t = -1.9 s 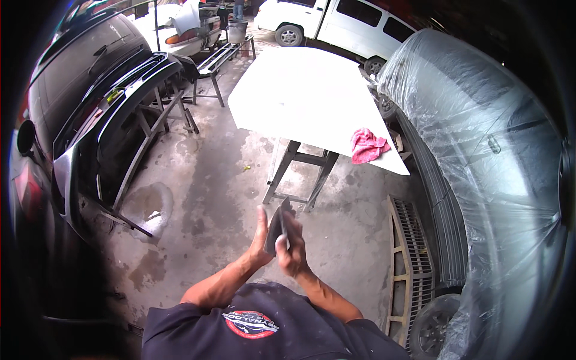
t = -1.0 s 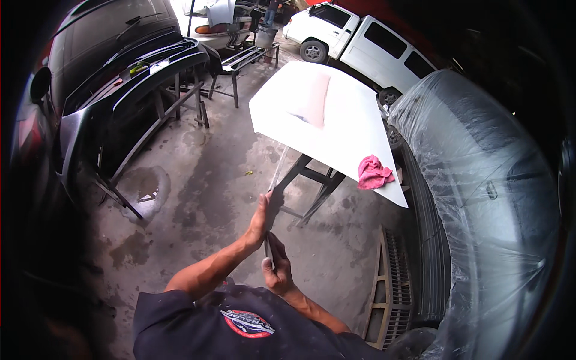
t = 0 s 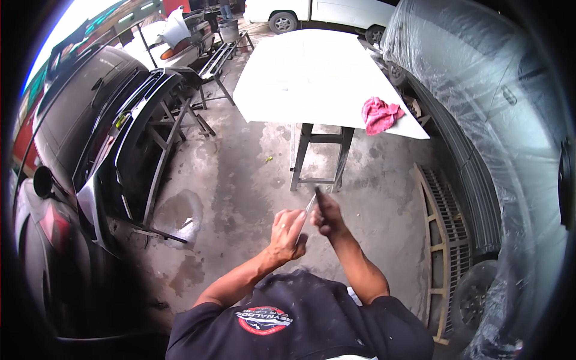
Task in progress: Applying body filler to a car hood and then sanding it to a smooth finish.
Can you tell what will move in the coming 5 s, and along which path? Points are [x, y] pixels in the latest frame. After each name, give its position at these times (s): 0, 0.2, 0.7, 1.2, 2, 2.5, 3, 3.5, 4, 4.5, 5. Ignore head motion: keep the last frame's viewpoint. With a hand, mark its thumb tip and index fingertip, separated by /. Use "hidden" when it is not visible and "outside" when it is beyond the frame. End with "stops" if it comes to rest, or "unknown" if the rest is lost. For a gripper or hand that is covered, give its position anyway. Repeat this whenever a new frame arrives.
dark metal filler spreader: [304, 219] [281, 195] [288, 209] [256, 218] [289, 181] [303, 217] [298, 195] [308, 199] [283, 186] [292, 186] [280, 175]
gray metal filler spreader: [320, 205] [305, 239] [298, 231] [344, 223] [295, 205] [329, 187] [302, 205] [316, 185] [284, 206] [307, 189] [299, 210]
left hand: [298, 228]/[298, 207] [274, 197]/[273, 188] [283, 201]/[295, 212] [252, 212]/[255, 212] [279, 185]/[289, 182] [300, 210]/[303, 202] [291, 189]/[293, 182] [298, 196]/[313, 188] [281, 191]/[290, 192] [287, 191]/[301, 182] [278, 185]/[280, 185]
right hand: [317, 194]/[313, 199] [307, 218]/[303, 220] [308, 247]/[308, 239] [347, 231]/[346, 220] [292, 213]/[293, 193] [331, 181]/[326, 181] [297, 215]/[302, 193] [309, 200]/[308, 182] [284, 218]/[290, 195] [303, 203]/[304, 185] [306, 206]/[303, 201]

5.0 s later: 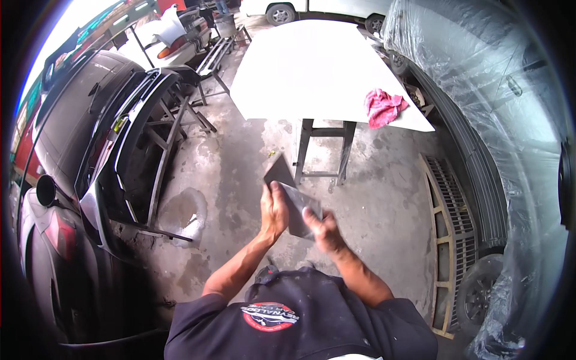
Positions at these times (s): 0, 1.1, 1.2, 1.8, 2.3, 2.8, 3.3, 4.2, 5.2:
dark metal filler spreader: [279, 175] [297, 216] [290, 256] [287, 214] [313, 232] [277, 218] [228, 168] [370, 219] [449, 154]
gray metal filler spreader: [300, 211] [302, 239] [305, 236] [324, 214] [338, 197] [365, 216] [333, 241] [381, 199] [450, 166]
left hand: [277, 186]/[279, 185] [294, 214]/[304, 228] [294, 237]/[298, 242] [282, 209]/[283, 203] [308, 221]/[317, 215] [276, 206]/[281, 189] [222, 168]/[222, 160] [366, 240]/[371, 213] [450, 154]/[448, 154]
right hand: [307, 207]/[304, 201] [314, 234]/[307, 222] [338, 232]/[335, 223] [341, 233]/[323, 219] [343, 202]/[339, 184] [360, 213]/[365, 189] [339, 240]/[335, 208] [402, 202]/[382, 185] [451, 181]/[455, 160]

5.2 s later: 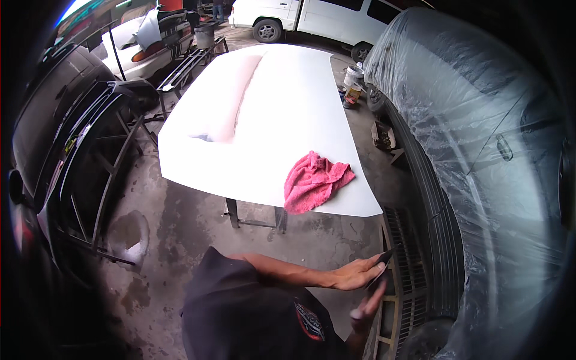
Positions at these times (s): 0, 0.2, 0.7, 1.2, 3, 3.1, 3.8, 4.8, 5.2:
dark metal filler spreader: [384, 260] [403, 262] [405, 232] [341, 260] [318, 273] [322, 273] [339, 280] [319, 296] [340, 291]
gray metal filler spreader: [374, 285] [406, 271] [413, 230] [371, 280] [342, 318] [342, 316] [344, 309] [336, 334] [351, 312]
left hand: [382, 266]/[386, 256] [404, 264]/[407, 257] [411, 239]/[402, 226] [335, 260]/[340, 258] [302, 289]/[320, 278] [304, 290]/[323, 279] [312, 300]/[338, 267] [275, 318]/[312, 274] [327, 316]/[332, 275]
right hand: [364, 312]/[389, 271] [394, 279]/[412, 257] [410, 254]/[406, 215] [372, 307]/[357, 255] [346, 324]/[340, 320] [345, 324]/[340, 320] [347, 318]/[342, 299] [341, 341]/[332, 331] [347, 325]/[348, 301]

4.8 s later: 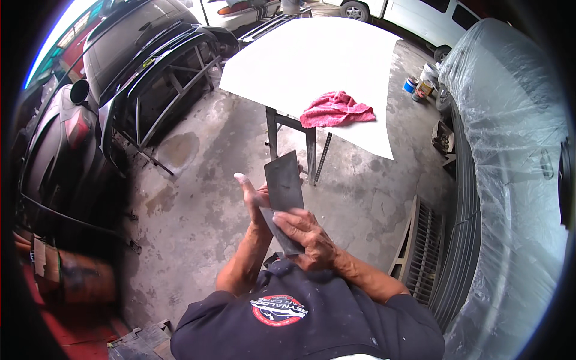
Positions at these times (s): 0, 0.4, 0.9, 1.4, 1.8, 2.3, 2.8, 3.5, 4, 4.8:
dark metal filler spreader: [284, 182] [302, 177] [266, 173] [286, 169] [298, 173] [286, 190] [293, 178] [276, 171] [271, 190] [282, 253]
gray metal filler spreader: [282, 230] [298, 196] [325, 184] [286, 201] [305, 193] [300, 191] [296, 209] [302, 212] [316, 239] [356, 225]
left hand: [235, 174]/[289, 161] [274, 187]/[305, 167] [260, 177]/[266, 197] [260, 170]/[284, 164] [287, 179]/[306, 158] [281, 183]/[284, 175] [272, 181]/[297, 171] [272, 181]/[284, 190] [264, 188]/[266, 189] [289, 239]/[288, 234]
right hand: [286, 250]/[277, 218] [291, 212]/[298, 179] [332, 174]/[323, 169] [284, 227]/[281, 192] [300, 212]/[304, 181] [307, 204]/[303, 187] [298, 224]/[296, 198] [308, 202]/[302, 195] [320, 217]/[308, 218] [354, 233]/[355, 228]

